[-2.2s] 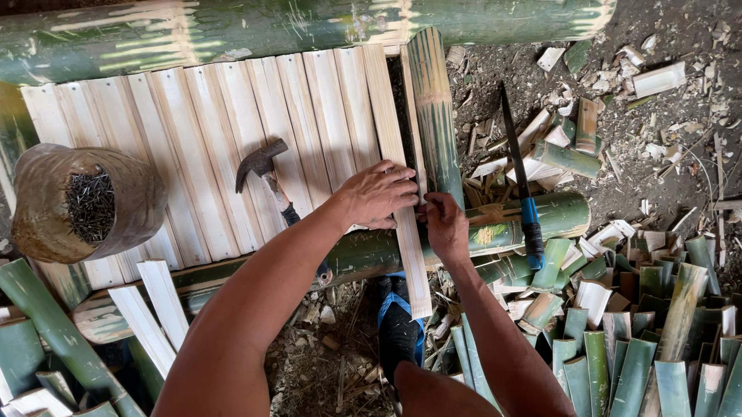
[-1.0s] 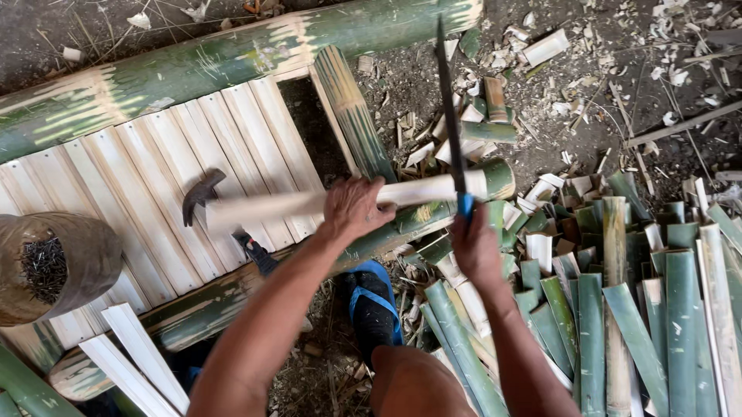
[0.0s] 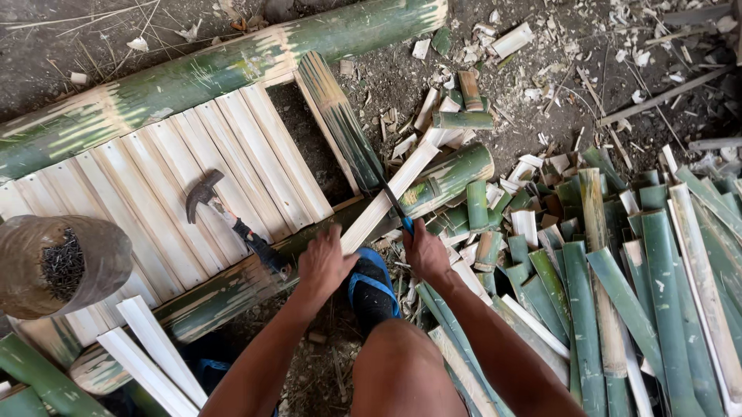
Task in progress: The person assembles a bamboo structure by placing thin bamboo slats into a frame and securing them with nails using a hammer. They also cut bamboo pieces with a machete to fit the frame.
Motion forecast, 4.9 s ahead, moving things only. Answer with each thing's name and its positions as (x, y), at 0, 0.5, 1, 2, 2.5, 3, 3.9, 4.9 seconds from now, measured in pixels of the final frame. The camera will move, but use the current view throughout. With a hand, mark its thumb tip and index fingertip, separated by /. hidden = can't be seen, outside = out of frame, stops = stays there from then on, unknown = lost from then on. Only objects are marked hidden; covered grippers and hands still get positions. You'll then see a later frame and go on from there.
claw hammer with black grip: (232, 221) (232, 221) (232, 221) (232, 221) (232, 221) (232, 221) (237, 216) (379, 213)
machete with blue handle: (392, 198) (400, 179) (432, 163) (423, 169) (425, 146) stops
pale bamboo slat: (369, 219) (393, 220) (445, 163) (352, 233) (308, 141) (302, 144) (296, 142) (296, 142)
left hand: (358, 256)/(332, 226) (377, 268)/(370, 263) (386, 253)/(382, 243) (345, 227)/(350, 240) (298, 178)/(287, 164) (256, 203)/(259, 193) (66, 257)/(70, 256) (329, 198)/(328, 197)
right hand: (406, 230)/(412, 233) (413, 225)/(424, 220) (431, 210)/(442, 199) (425, 197)/(438, 191) (328, 176)/(331, 163) (323, 174)/(323, 164) (252, 249)/(253, 223) (384, 226)/(388, 229)

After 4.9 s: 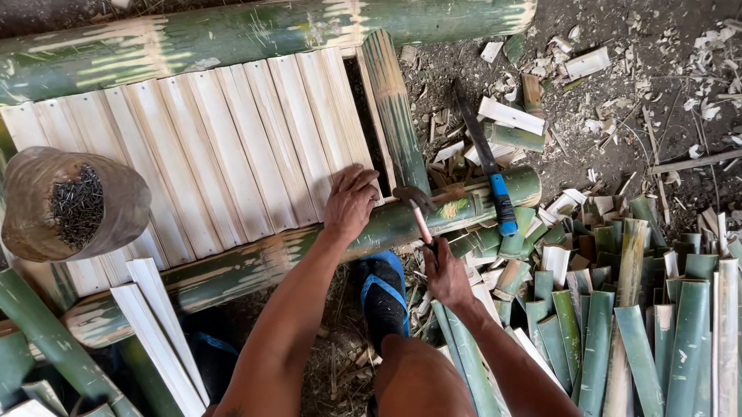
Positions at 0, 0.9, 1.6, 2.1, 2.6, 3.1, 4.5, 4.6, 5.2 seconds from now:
claw hammer with black grip: (424, 231) (426, 255) (402, 232) (360, 209) (283, 207) (280, 205) (362, 103) (374, 96) (407, 111)
left hand: (372, 202)/(372, 200) (354, 197)/(368, 190) (344, 193)/(367, 172) (277, 194)/(277, 170) (74, 212)/(79, 206) (89, 206)/(78, 201) (330, 64)/(323, 60) (337, 70)/(320, 54) (354, 138)/(338, 98)
right hand: (428, 247)/(431, 249) (423, 262)/(421, 249) (407, 252)/(412, 249) (361, 226)/(368, 220) (279, 221)/(289, 215) (272, 219)/(287, 216) (370, 111)/(372, 107) (376, 111)/(377, 110) (381, 115)/(381, 116)

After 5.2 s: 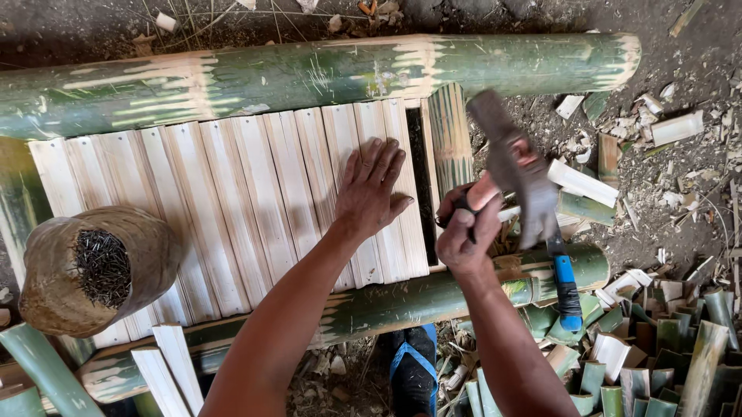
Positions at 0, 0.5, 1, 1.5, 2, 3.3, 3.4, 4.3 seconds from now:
claw hammer with black grip: (487, 188) (431, 147) (393, 162) (338, 245) (336, 237) stops
pale bamboo slat: (162, 385) (162, 385) (162, 385) (162, 385) (221, 394) (254, 129) (326, 119) (429, 182)
left hand: (412, 198)/(401, 151) (410, 204)/(398, 153) (297, 267)/(305, 245) outside outside (121, 215)/(126, 188) (268, 185)/(266, 165) (415, 234)/(463, 228)
right hand: (462, 203)/(459, 200) (439, 172)/(438, 169) (388, 208)/(400, 198) (248, 337)/(247, 315) outside (312, 351)/(304, 284) (380, 334)/(406, 275) (435, 284)/(464, 250)

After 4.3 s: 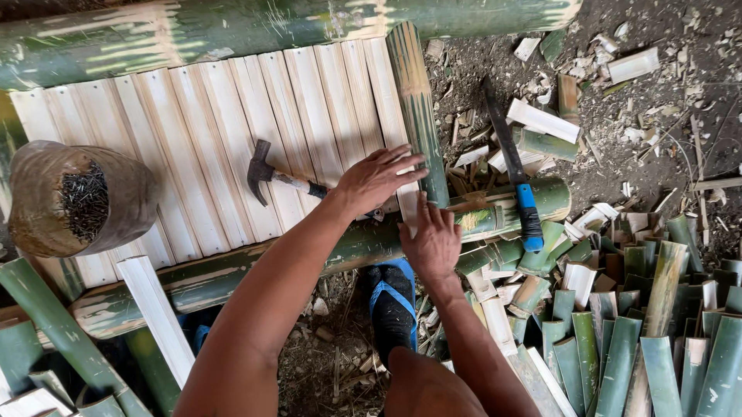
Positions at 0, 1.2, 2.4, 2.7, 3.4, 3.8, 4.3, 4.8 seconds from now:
machete with blue handle: (516, 168) (516, 168) (516, 169) (516, 162) (478, 214) (477, 217) (489, 204) (514, 182)
pale bamboo slat: (398, 141) (396, 148) (399, 148) (396, 152) (403, 245) (405, 244) (465, 240) (492, 224)
left hand: (381, 183)/(424, 173) (399, 221)/(418, 196) (396, 217)/(422, 191) (398, 218)/(427, 198) (468, 245)/(452, 209) (448, 259)/(445, 214) (436, 292)/(429, 283) (438, 276)/(432, 261)
right hand: (402, 227)/(426, 192) (432, 204)/(436, 197) (509, 206)/(533, 194) (511, 216)/(530, 212) (479, 278)/(494, 258) (479, 281)/(493, 264) (489, 263)/(504, 262) (494, 254)/(511, 246)

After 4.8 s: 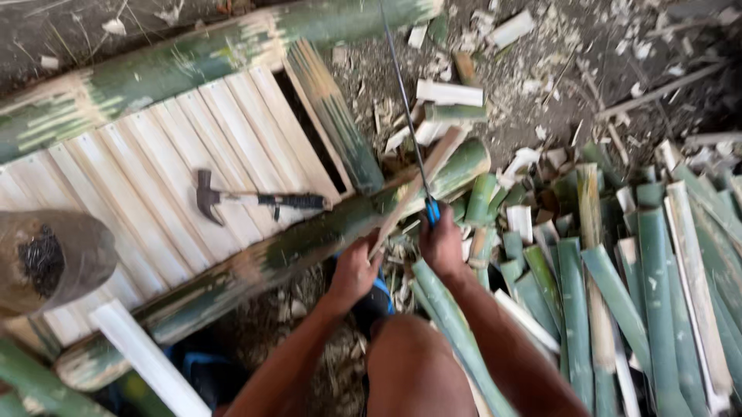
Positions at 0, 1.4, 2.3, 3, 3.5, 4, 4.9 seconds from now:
claw hammer with black grip: (255, 199) (255, 199) (255, 199) (255, 199) (255, 199) (236, 213) (258, 219)
machete with blue handle: (417, 151) (411, 153) (410, 154) (410, 160) (406, 160) (395, 152) (395, 152)
pale bamboo slat: (414, 191) (320, 134) (318, 138) (320, 140) (311, 137) stops
left hand: (380, 246)/(374, 236) (329, 155)/(304, 126) (337, 168)/(307, 133) (331, 166)/(310, 136) (292, 168)/(279, 150) (85, 232)/(85, 220) outside
right hand: (419, 213)/(431, 202) (403, 204)/(414, 204) (403, 203)/(414, 205) (401, 205)/(412, 207) (409, 197)/(424, 183) (259, 233)/(250, 203) (268, 233)/(264, 219)

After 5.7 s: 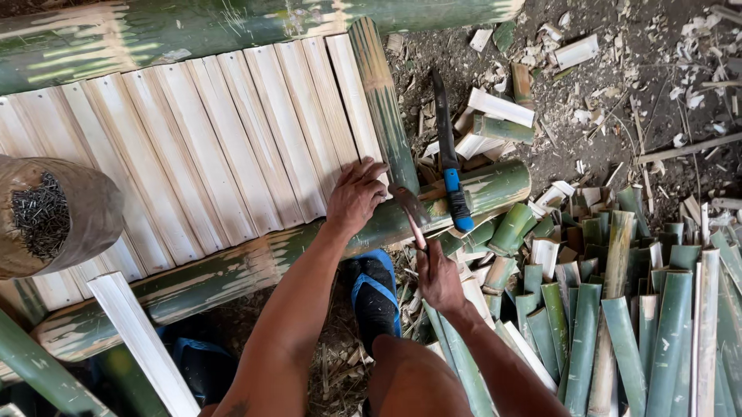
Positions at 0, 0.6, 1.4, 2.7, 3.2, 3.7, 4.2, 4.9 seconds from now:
claw hammer with black grip: (419, 236) (420, 233) (411, 233) (265, 203) (266, 206) (372, 110) (382, 114) (381, 91)
left hand: (382, 199)/(381, 197) (371, 197)/(380, 196) (355, 190)/(379, 164) (60, 234)/(63, 222) outside/(29, 185) (273, 80)/(270, 72) (340, 47)/(336, 40) (356, 75)/(326, 38)
right hand: (424, 249)/(420, 238) (422, 248)/(422, 242) (415, 249)/(419, 252) (256, 219)/(271, 215) (260, 221)/(273, 220) (367, 124)/(364, 120) (379, 127)/(382, 131) (376, 104)/(383, 94)

